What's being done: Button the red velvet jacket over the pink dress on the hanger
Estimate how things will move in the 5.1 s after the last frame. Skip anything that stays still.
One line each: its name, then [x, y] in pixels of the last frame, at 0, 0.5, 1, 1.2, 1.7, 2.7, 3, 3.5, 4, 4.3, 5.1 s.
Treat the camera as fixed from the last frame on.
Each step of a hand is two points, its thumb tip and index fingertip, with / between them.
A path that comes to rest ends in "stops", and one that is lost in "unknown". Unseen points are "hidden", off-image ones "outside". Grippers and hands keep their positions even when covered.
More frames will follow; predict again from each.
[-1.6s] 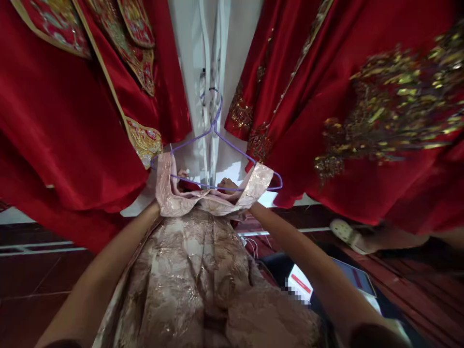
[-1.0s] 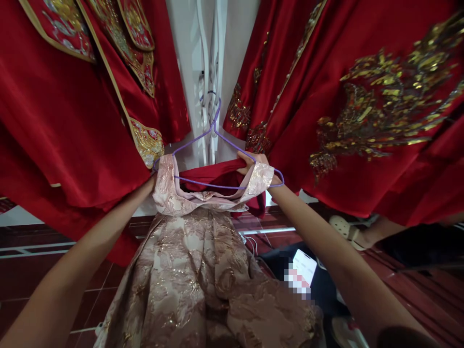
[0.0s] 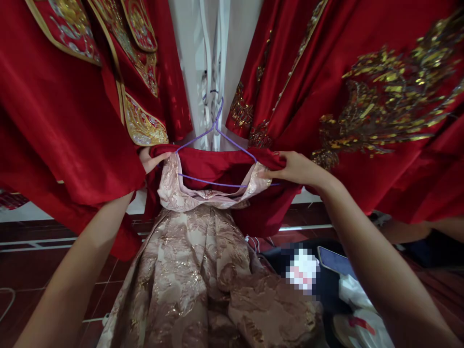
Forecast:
red velvet jacket: [215, 172] [213, 165] [226, 171] [222, 171] [214, 174] [214, 172] [215, 176] [216, 179] [215, 189] stops
left hand: [168, 153]/[163, 148] [197, 169]/[196, 163] [176, 183]/[171, 175] [179, 173]/[170, 170] [208, 189]/[210, 180] [159, 184]/[165, 178] [200, 186]/[200, 182] [207, 179]/[209, 171] [208, 183]/[204, 171] [209, 185]/[207, 181] [213, 185]/[212, 182]
right hand: [260, 174]/[266, 166] [222, 172]/[221, 174] [224, 185]/[225, 173] [231, 183]/[233, 179] [225, 183]/[229, 177] [239, 176]/[248, 170] [226, 176]/[231, 176] [222, 175]/[225, 172] [220, 184]/[218, 177] [220, 181]/[224, 176] [217, 180]/[217, 176]

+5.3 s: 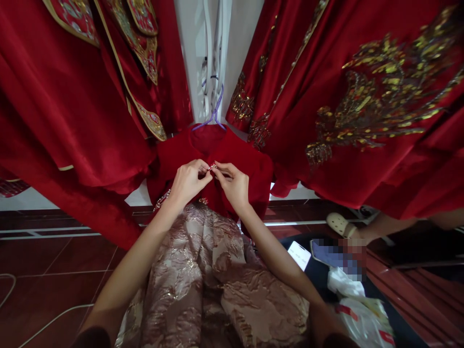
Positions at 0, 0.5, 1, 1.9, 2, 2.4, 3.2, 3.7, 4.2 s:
left hand: [209, 174]/[210, 171] [211, 174]/[213, 172] [184, 204]/[179, 185] [202, 217]/[205, 213] [204, 216]/[209, 211] [207, 221]/[209, 216] [184, 196]/[181, 187] [181, 193]/[182, 187] [187, 210]/[188, 203]
right hand: [215, 171]/[215, 165] [213, 170]/[212, 163] [202, 209]/[204, 191] [225, 189]/[228, 187] [220, 196]/[227, 192] [195, 196]/[192, 190] [188, 192]/[185, 188] [187, 190]/[183, 187] [206, 199]/[199, 198]

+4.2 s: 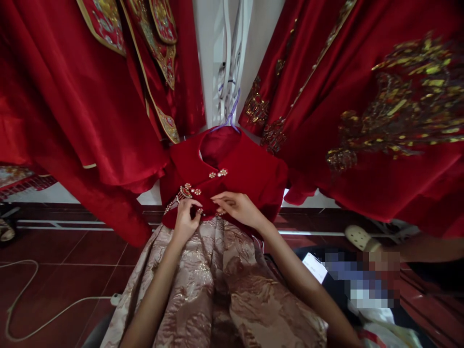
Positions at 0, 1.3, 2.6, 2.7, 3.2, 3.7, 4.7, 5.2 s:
left hand: [198, 212]/[199, 206] [205, 221]/[204, 213] [203, 220]/[202, 213] [201, 218]/[201, 213] [197, 217]/[191, 210] [199, 218]/[198, 215] [191, 192]/[194, 189] [209, 186]/[211, 187]
right hand: [218, 203]/[211, 201] [208, 215]/[208, 212] [207, 214]/[206, 211] [207, 213]/[206, 210] [219, 205]/[217, 204] [208, 217]/[205, 209] [218, 220]/[216, 221] [223, 219]/[224, 223]

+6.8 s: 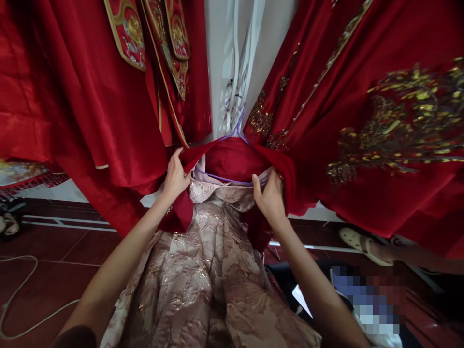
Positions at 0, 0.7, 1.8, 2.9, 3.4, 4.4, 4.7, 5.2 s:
red velvet jacket: [231, 169] [236, 169] hidden [186, 202] stops
purple wire hanger: [235, 140] [235, 140] [235, 140] [235, 140] [235, 140] [239, 152] stops
left hand: [191, 172]/[185, 150] [183, 152]/[184, 154] unknown
right hand: [255, 179]/[270, 167] [277, 169]/[281, 162] [280, 165]/[278, 162] [290, 205]/[288, 207] [300, 197]/[298, 196] [281, 157]/[278, 157] [275, 154]/[274, 156] [275, 154]/[274, 156]

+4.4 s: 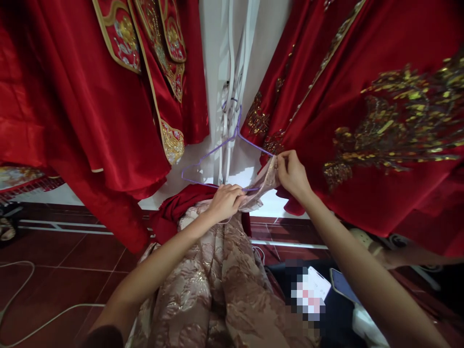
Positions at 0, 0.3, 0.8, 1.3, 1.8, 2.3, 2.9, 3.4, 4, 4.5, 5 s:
red velvet jacket: [185, 205] [185, 205] [185, 205] [185, 205] [167, 214] [172, 197] [180, 185] [194, 184] [213, 177] [230, 172] [231, 173]
pink brocade dress: [212, 273] [210, 270] [209, 267] [209, 262] [207, 263] [206, 261] [212, 263] [212, 267] stops
purple wire hanger: [235, 153] [233, 152] [234, 152] [234, 151] [234, 151] [230, 147] [235, 151] [230, 136] stops
left hand: [245, 197]/[244, 200] [213, 175]/[216, 176] [167, 176]/[168, 177] [185, 161]/[187, 161] [170, 202]/[171, 194] [177, 173]/[179, 174] [209, 149]/[208, 152] [205, 136]/[200, 144] [209, 162]/[204, 163] stops
right hand: [277, 157]/[274, 157] [271, 154]/[270, 156] [271, 155]/[271, 157] [270, 157]/[270, 159] [268, 157]/[269, 159] [263, 157]/[264, 161] [270, 158]/[272, 163] [247, 160]/[254, 160] [236, 179]/[241, 170] [288, 165]/[287, 160] [277, 191]/[277, 178]

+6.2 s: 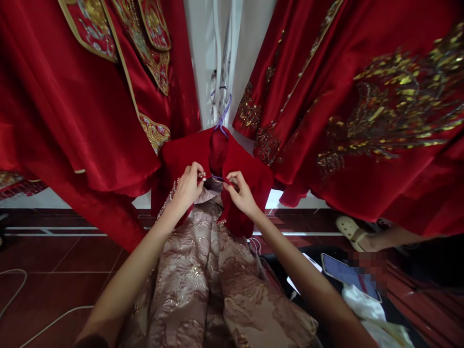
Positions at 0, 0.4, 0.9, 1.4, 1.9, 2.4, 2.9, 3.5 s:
left hand: [203, 180]/[205, 173] [211, 185]/[213, 176] [209, 186]/[208, 178] [208, 181]/[209, 177] [207, 183]/[207, 180] [205, 181]/[209, 178] [202, 179]/[206, 178] [208, 181]/[209, 180]
right hand: [226, 184]/[228, 181] [220, 181]/[221, 177] [213, 189]/[212, 182] [216, 180]/[217, 174] [218, 181]/[217, 176] [217, 183]/[216, 177] [216, 181]/[216, 176] [215, 178]/[213, 171]

